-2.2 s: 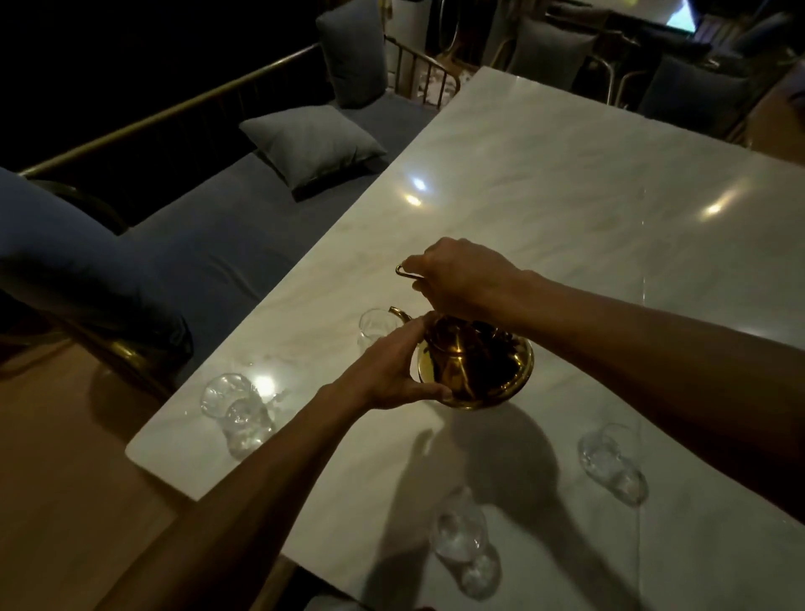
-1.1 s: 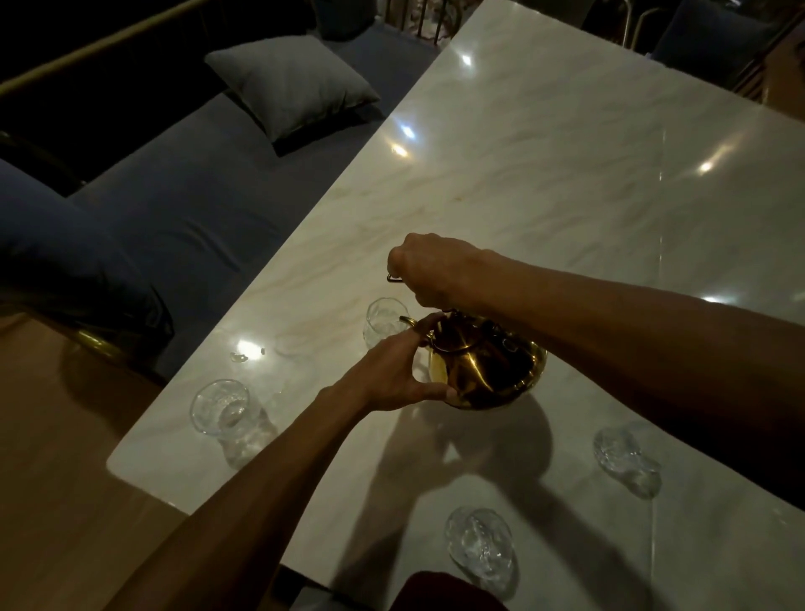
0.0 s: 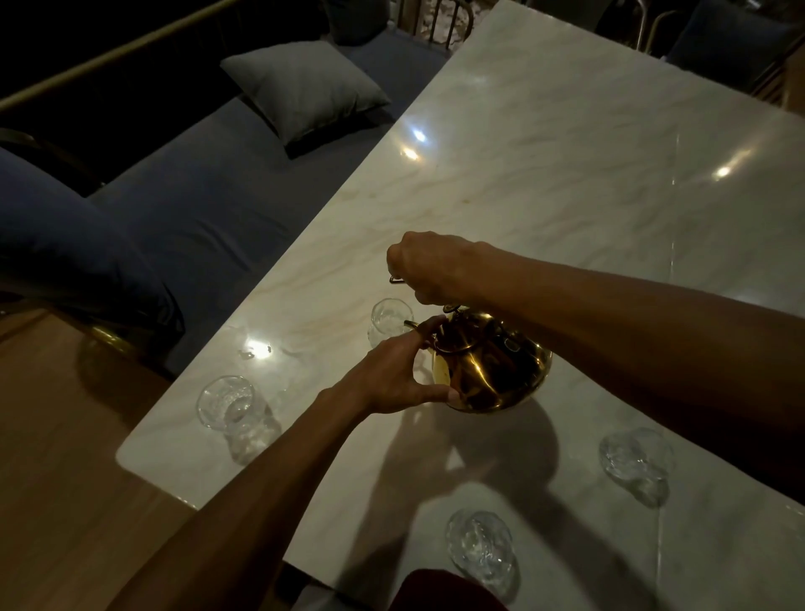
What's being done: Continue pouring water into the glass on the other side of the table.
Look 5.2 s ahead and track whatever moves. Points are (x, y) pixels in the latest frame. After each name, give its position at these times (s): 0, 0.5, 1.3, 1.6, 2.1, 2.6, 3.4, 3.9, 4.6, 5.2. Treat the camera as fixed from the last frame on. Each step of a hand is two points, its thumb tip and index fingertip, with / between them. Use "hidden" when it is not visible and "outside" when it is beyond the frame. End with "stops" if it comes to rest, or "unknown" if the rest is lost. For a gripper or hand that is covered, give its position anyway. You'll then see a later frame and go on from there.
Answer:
gold metal teapot: (485, 359) (489, 361) (484, 377) (467, 404) (358, 460) (332, 454) (315, 437) stops
left hand: (458, 388)/(444, 313) (459, 390)/(446, 315) (449, 406)/(448, 326) (428, 434)/(418, 347) (339, 495)/(305, 413) (315, 483)/(279, 401) (300, 470)/(267, 399) (296, 469)/(262, 397) (298, 467)/(266, 400) (300, 471)/(268, 401)
right hand: (412, 282)/(393, 257) (416, 282)/(395, 257) (446, 301)/(434, 278) (434, 350)/(432, 316) (311, 403)/(284, 363) (211, 390)/(196, 349) (176, 388)/(164, 364) (171, 389)/(165, 363) (175, 388)/(170, 364) (171, 393)/(168, 369)

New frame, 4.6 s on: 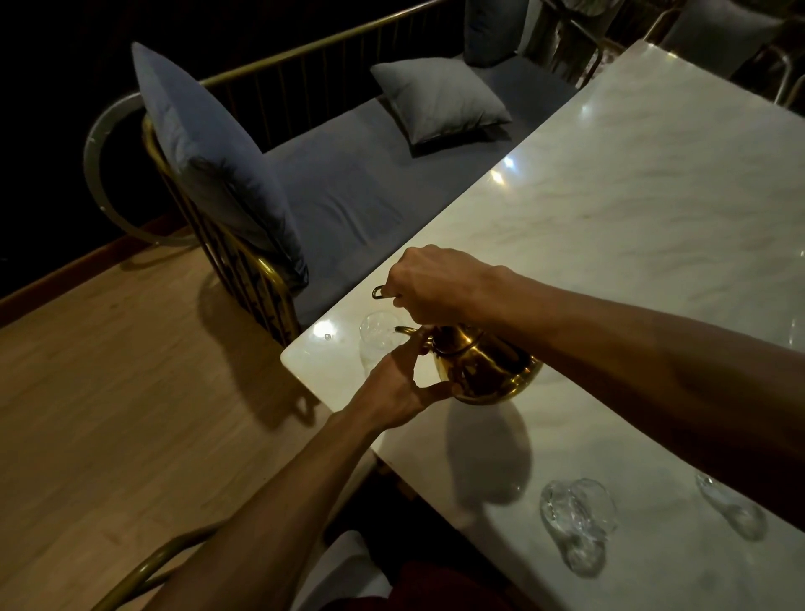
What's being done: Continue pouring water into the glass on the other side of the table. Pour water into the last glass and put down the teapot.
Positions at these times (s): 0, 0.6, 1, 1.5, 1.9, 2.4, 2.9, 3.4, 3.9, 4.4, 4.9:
gold metal teapot: (482, 357) (482, 358) (479, 359) (479, 358) (481, 357) (486, 370) (658, 410) outside outside outside outside
left hand: (460, 383)/(434, 328) (462, 386)/(434, 330) (458, 385)/(431, 327) (458, 385)/(429, 325) (461, 381)/(432, 322) (466, 396)/(454, 323) (656, 436)/(659, 342) outside outside outside outside
right hand: (392, 293)/(384, 278) (391, 296)/(383, 280) (389, 298)/(381, 281) (388, 296)/(378, 280) (393, 296)/(384, 280) (443, 290)/(424, 257) (692, 310)/(721, 264) outside outside unknown

